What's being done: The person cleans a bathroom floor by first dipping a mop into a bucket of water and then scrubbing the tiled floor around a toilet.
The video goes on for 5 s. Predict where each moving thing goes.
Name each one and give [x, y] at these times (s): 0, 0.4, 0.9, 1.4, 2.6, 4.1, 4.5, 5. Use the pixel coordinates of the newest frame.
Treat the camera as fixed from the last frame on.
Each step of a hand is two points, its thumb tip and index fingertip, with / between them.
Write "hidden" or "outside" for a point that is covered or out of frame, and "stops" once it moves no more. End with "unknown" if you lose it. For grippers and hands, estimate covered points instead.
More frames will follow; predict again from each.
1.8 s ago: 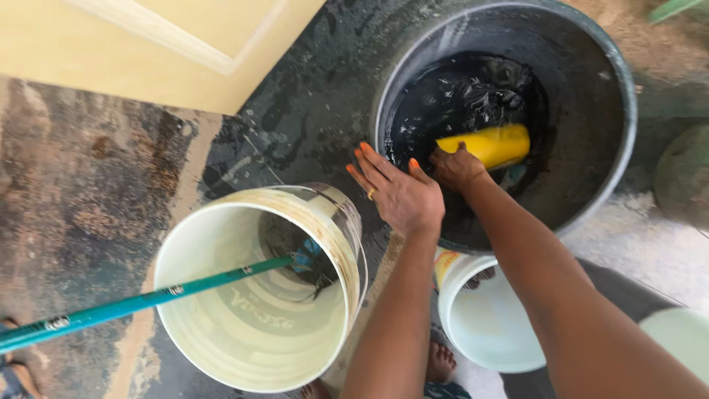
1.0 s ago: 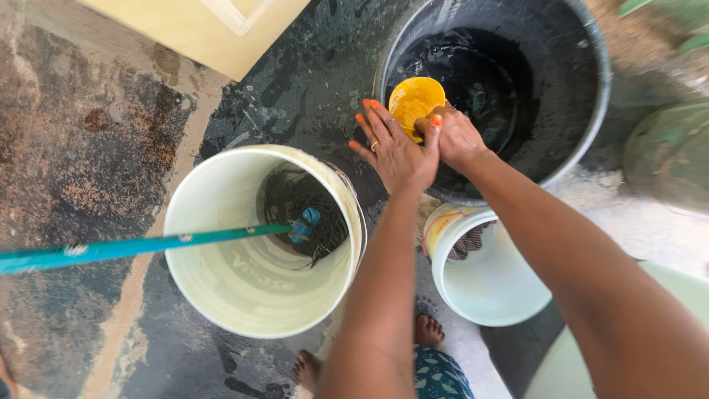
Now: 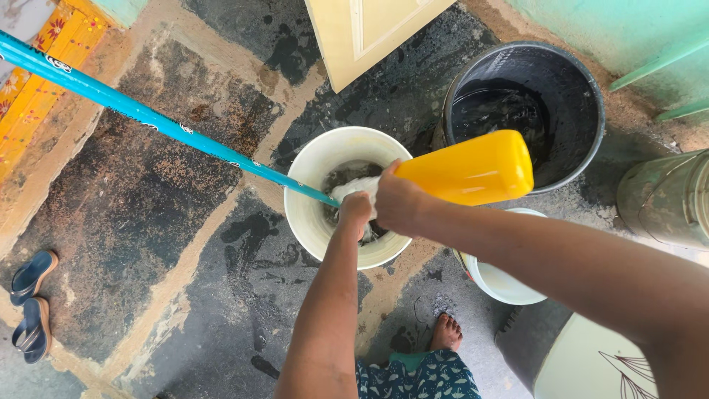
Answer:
yellow plastic mug: [465, 170] [466, 153] [500, 151] [471, 157] [481, 163] [480, 144] stops
string mop with teal handle: [199, 142] [199, 142] [199, 142] [199, 142] [199, 142] [199, 142] [140, 13] [343, 47]
left hand: [366, 196]/[371, 197] [384, 176]/[369, 170] [460, 141]/[433, 113] [453, 146]/[433, 116] [382, 180]/[386, 180] [146, 47]/[51, 19] [186, 21]/outside [350, 52]/[320, 3]
right hand: [414, 232]/[409, 212] [433, 197]/[435, 194] [485, 174]/[483, 172] [440, 174]/[432, 165] [428, 218]/[423, 203] [280, 111]/[271, 90] [200, 122]/[194, 39] [324, 126]/[343, 77]

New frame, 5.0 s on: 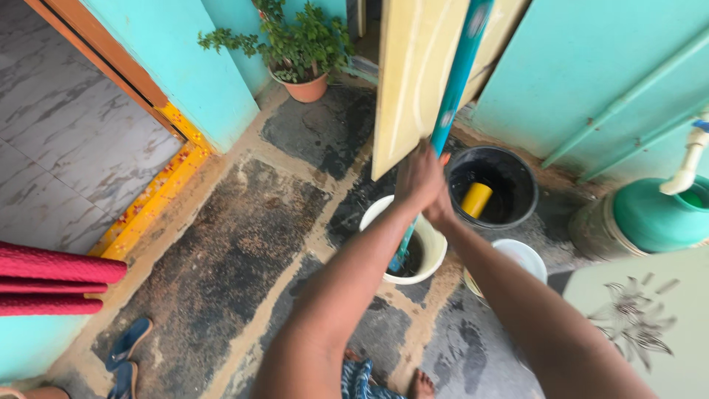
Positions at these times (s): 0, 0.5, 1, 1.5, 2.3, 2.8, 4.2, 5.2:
string mop with teal handle: [432, 155] [459, 147] [454, 148] [445, 163] [430, 160] [453, 150] [457, 154] [473, 176]
left hand: [439, 156]/[428, 145] [497, 116]/[474, 111] [478, 124]/[459, 103] [456, 124]/[443, 99] [415, 125]/[402, 96] [442, 120]/[435, 92] [450, 136]/[431, 107] [483, 151]/[467, 125]
right hand: [414, 184]/[418, 166] [450, 154]/[463, 127] [437, 157]/[456, 132] [421, 143]/[442, 126] [397, 159]/[405, 153] [422, 148]/[428, 145] [433, 157]/[435, 146] [464, 154]/[464, 153]

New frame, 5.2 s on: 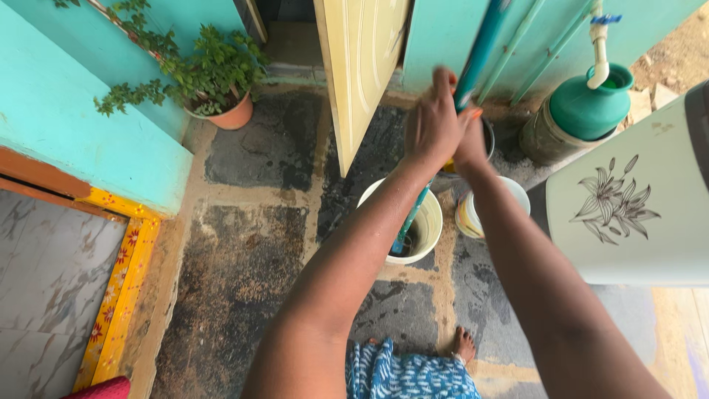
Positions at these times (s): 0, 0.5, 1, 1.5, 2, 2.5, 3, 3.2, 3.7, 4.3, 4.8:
string mop with teal handle: [449, 133] [447, 126] [416, 149] [344, 142] [360, 147] [466, 113] [440, 131] [443, 127] [353, 147] [331, 236] [380, 266]
left hand: [474, 109]/[451, 90] [488, 71]/[461, 62] [424, 133]/[417, 127] [343, 141]/[337, 135] [370, 155]/[361, 143] [428, 161]/[427, 131] [440, 178]/[432, 174] [445, 188]/[449, 180] [393, 173]/[393, 166] [353, 238]/[353, 233] [389, 258]/[387, 244]
right hand: [443, 117]/[442, 116] [444, 91]/[438, 84] [398, 157]/[405, 156] [342, 166]/[339, 162] [362, 173]/[360, 172] [461, 56]/[476, 63] [429, 116]/[434, 126] [432, 96]/[450, 111] [363, 144]/[364, 139] [415, 211]/[413, 214] [413, 242]/[412, 243]

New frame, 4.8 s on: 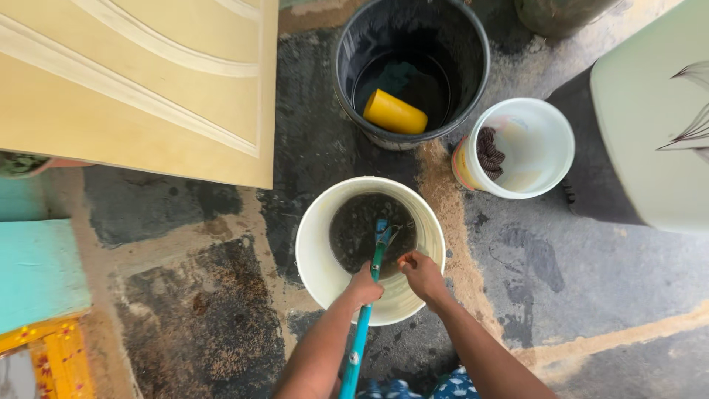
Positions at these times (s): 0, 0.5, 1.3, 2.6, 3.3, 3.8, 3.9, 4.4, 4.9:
string mop with teal handle: [367, 305] [372, 320] [355, 307] [368, 316] [375, 309] [368, 308] [368, 310] [368, 298] [368, 291]
left hand: [375, 290]/[367, 262] [377, 307]/[367, 312] [368, 207]/[350, 189] [365, 288]/[380, 292] [384, 320]/[368, 306] [370, 313]/[360, 295] [370, 315]/[360, 295] [375, 300]/[365, 272] [379, 277]/[371, 257]
right hand: [402, 263]/[401, 261] [379, 250]/[382, 250] [351, 289]/[357, 283] [388, 250]/[391, 248] [385, 236]/[387, 236] [388, 234]/[387, 228] [384, 238]/[388, 231] [370, 211]/[372, 200] [395, 244]/[392, 240]

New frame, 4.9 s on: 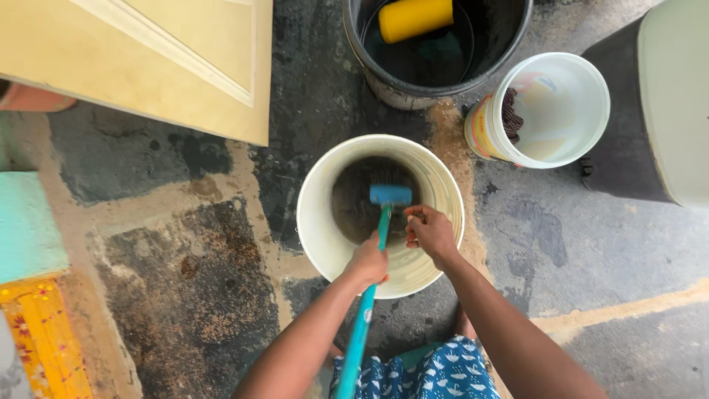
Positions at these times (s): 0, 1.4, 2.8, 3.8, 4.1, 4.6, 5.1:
string mop with teal handle: [374, 266] [379, 298] [388, 368] [445, 302] [465, 349] outside outside
left hand: [388, 252]/[379, 230] [352, 206]/[382, 221] [339, 337]/[379, 320] [457, 279]/[428, 253] [435, 278]/[456, 245] [359, 381]/[435, 318] outside/[425, 311]
right hand: [409, 218]/[404, 213] [359, 315]/[370, 297] [422, 148]/[393, 148] [337, 177]/[372, 146] [423, 101]/[397, 64] unknown

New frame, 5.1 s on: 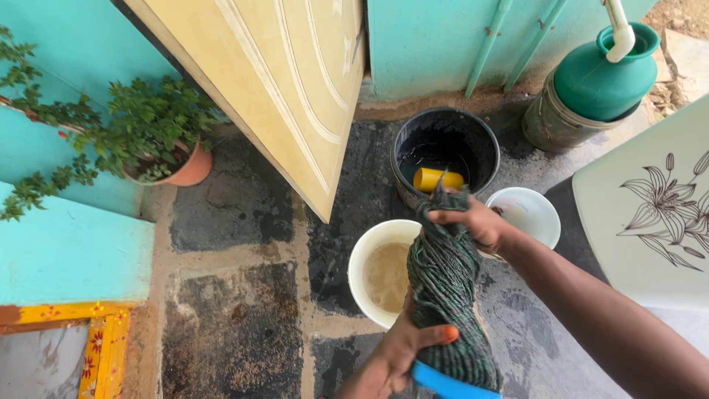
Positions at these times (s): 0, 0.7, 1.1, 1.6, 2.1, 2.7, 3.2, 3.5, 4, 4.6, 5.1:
string mop with teal handle: [452, 327] [450, 313] [451, 311] [451, 313] [454, 329] [440, 322] [436, 317] [419, 327] [219, 299] [53, 245] [100, 146]
left hand: [446, 332]/[432, 286] [466, 303]/[402, 286] [464, 302]/[396, 283] [463, 305]/[427, 280] [463, 329]/[447, 288] [461, 308]/[399, 283] [443, 293]/[397, 285] [433, 310]/[394, 284] [193, 234]/[224, 230] outside [108, 182]/[107, 202]
right hand: [433, 217]/[428, 207] [401, 228]/[412, 217] [405, 236]/[415, 226] [410, 235]/[420, 217] [422, 230]/[411, 219] [384, 248]/[376, 234] [384, 242]/[382, 241] [360, 233]/[365, 224] [232, 212]/[251, 207] [36, 216]/[55, 220] [111, 81]/[116, 86]

